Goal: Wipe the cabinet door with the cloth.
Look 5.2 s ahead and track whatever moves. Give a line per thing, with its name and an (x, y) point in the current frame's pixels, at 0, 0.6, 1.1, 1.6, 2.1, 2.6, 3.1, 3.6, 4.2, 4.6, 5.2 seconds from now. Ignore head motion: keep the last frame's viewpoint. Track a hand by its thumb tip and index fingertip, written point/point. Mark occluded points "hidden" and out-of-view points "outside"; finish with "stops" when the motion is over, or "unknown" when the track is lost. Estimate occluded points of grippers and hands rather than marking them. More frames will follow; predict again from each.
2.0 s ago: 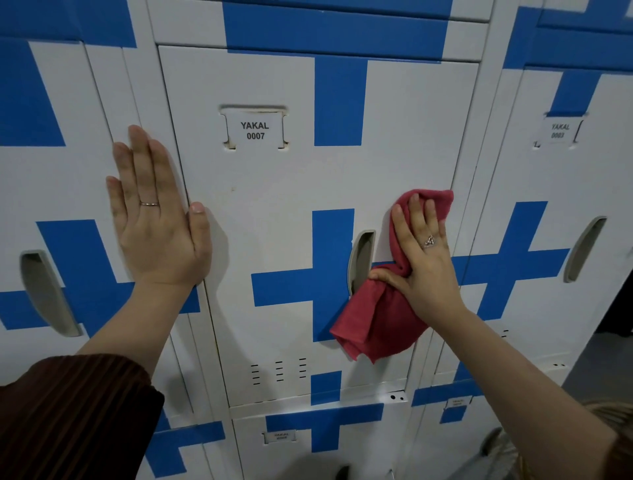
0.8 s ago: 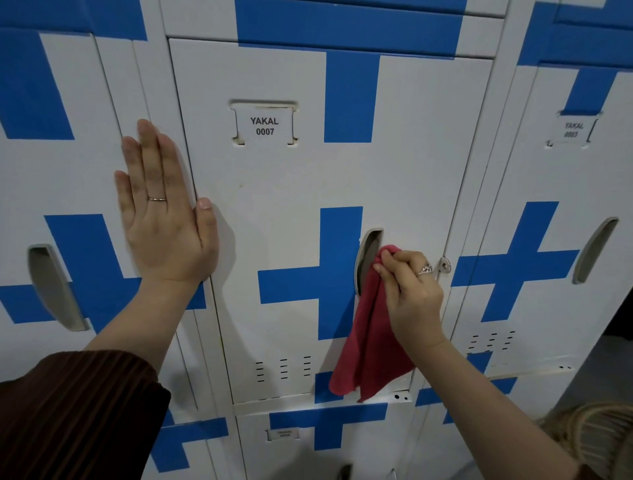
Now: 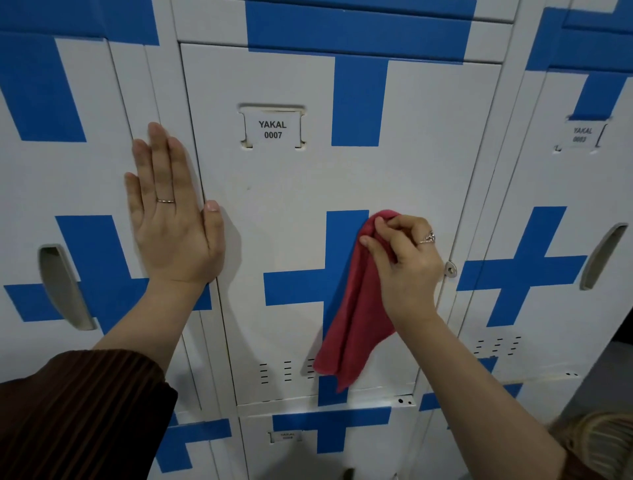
red cloth: (361, 302) (360, 319) (350, 319) (348, 328) (346, 339) (346, 319) (350, 320) (352, 324) (355, 320) (354, 364) (357, 366)
right hand: (370, 234)/(377, 221) (380, 253)/(382, 252) (364, 246)/(371, 241) (361, 248)/(366, 248) (357, 275)/(358, 271) (362, 244)/(368, 240) (362, 244)/(367, 240) (362, 250)/(365, 249) (364, 244)/(368, 242) (358, 294)/(364, 293) (359, 297)/(367, 293)

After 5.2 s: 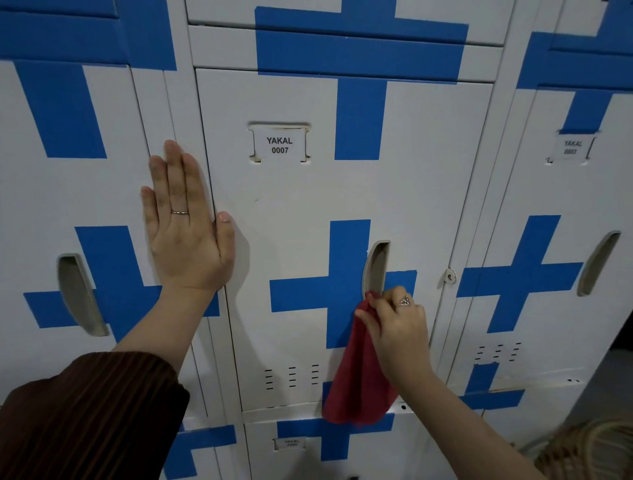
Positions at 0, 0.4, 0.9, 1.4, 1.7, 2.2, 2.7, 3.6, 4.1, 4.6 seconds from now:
red cloth: (360, 371) (363, 377) (361, 380) (361, 376) (366, 357) (363, 369) (360, 370) (349, 343) (358, 369) (348, 323)
right hand: (361, 304)/(369, 299) (363, 315)/(373, 307) (364, 319)/(372, 309) (365, 316)/(372, 313) (367, 298)/(374, 292) (364, 319)/(369, 308) (361, 311)/(368, 303) (359, 274)/(368, 266) (359, 300)/(366, 308) (371, 239)/(372, 242)

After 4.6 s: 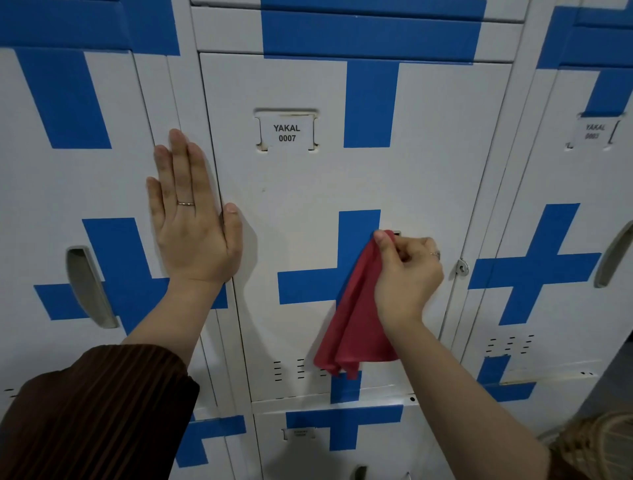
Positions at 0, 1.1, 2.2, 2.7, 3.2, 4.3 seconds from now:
red cloth: (357, 315) (373, 362) (374, 364) (363, 345) (370, 362) (373, 361)
right hand: (381, 230)/(382, 233) (371, 327)/(380, 308) (381, 309)/(381, 304) (369, 285)/(374, 270) (375, 299)/(378, 300) (373, 295)/(374, 295)

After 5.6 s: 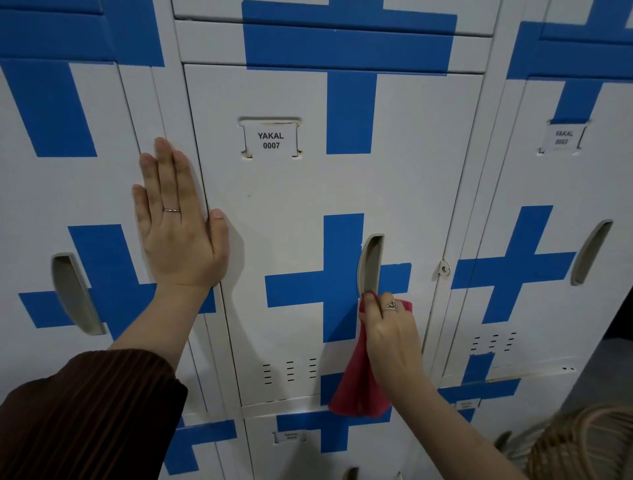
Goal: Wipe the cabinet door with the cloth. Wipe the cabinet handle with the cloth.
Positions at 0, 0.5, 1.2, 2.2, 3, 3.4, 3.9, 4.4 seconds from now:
red cloth: (360, 368) (366, 359) (366, 310) (376, 363) (419, 348) (444, 335) (423, 324) (445, 283)
left hand: (210, 205)/(166, 147) (211, 204)/(167, 148) (210, 205)/(166, 148) (290, 244)/(287, 203) (416, 268)/(432, 267) (434, 257)/(456, 255) (424, 238)/(442, 221) (355, 255)/(367, 255)
right hand: (361, 336)/(371, 308) (362, 306)/(367, 305) (374, 239)/(370, 234) (375, 285)/(373, 282) (466, 275)/(429, 261) (434, 272)/(411, 253) (415, 307)/(428, 298) (464, 238)/(472, 246)

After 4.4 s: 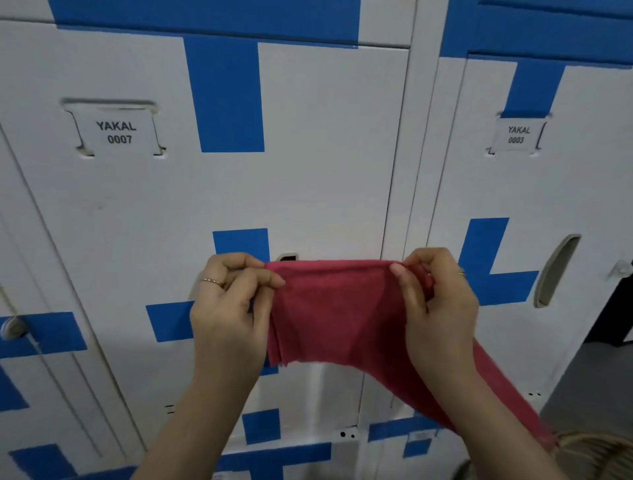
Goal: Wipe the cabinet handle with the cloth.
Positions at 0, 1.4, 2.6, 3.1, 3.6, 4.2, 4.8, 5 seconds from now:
red cloth: (366, 317) (353, 261) (352, 265) (354, 266) (354, 264) (357, 269) stops
left hand: (261, 279)/(274, 279) (299, 255)/(296, 257) (298, 266)/(300, 267) (296, 263)/(300, 272) (298, 259)/(297, 262) (300, 279)/(301, 278) (299, 289)/(303, 295) (298, 270)/(301, 284)
right hand: (395, 259)/(401, 270) (345, 256)/(379, 206) (334, 249)/(396, 203) (334, 250)/(394, 203) (334, 251)/(397, 202) (337, 252)/(394, 203) (334, 256)/(390, 205) (335, 256)/(389, 206)

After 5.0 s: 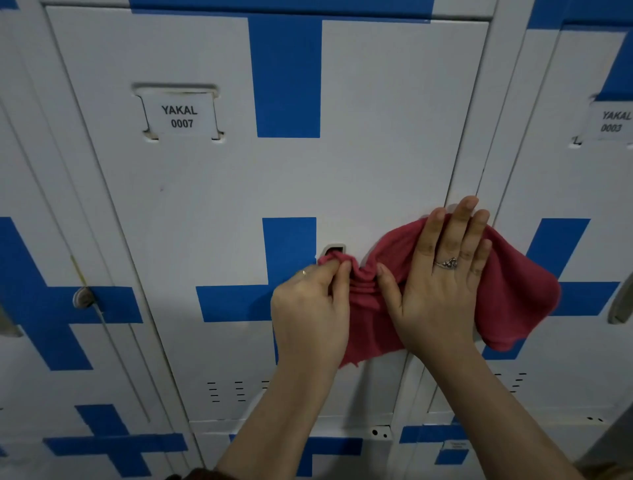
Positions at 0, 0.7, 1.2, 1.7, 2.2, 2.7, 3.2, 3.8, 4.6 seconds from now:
red cloth: (403, 267) (390, 286) (388, 296) stops
left hand: (344, 262)/(344, 277) (341, 321)/(336, 329) (332, 344)/(326, 334) (340, 336)/(330, 326) (336, 318)/(323, 312) (341, 343)/(330, 328) (345, 335)/(333, 336) (333, 348)/(329, 343) (341, 326)/(329, 324)
right hand: (383, 250)/(447, 200) (368, 283)/(417, 227) (367, 289)/(413, 235) stops

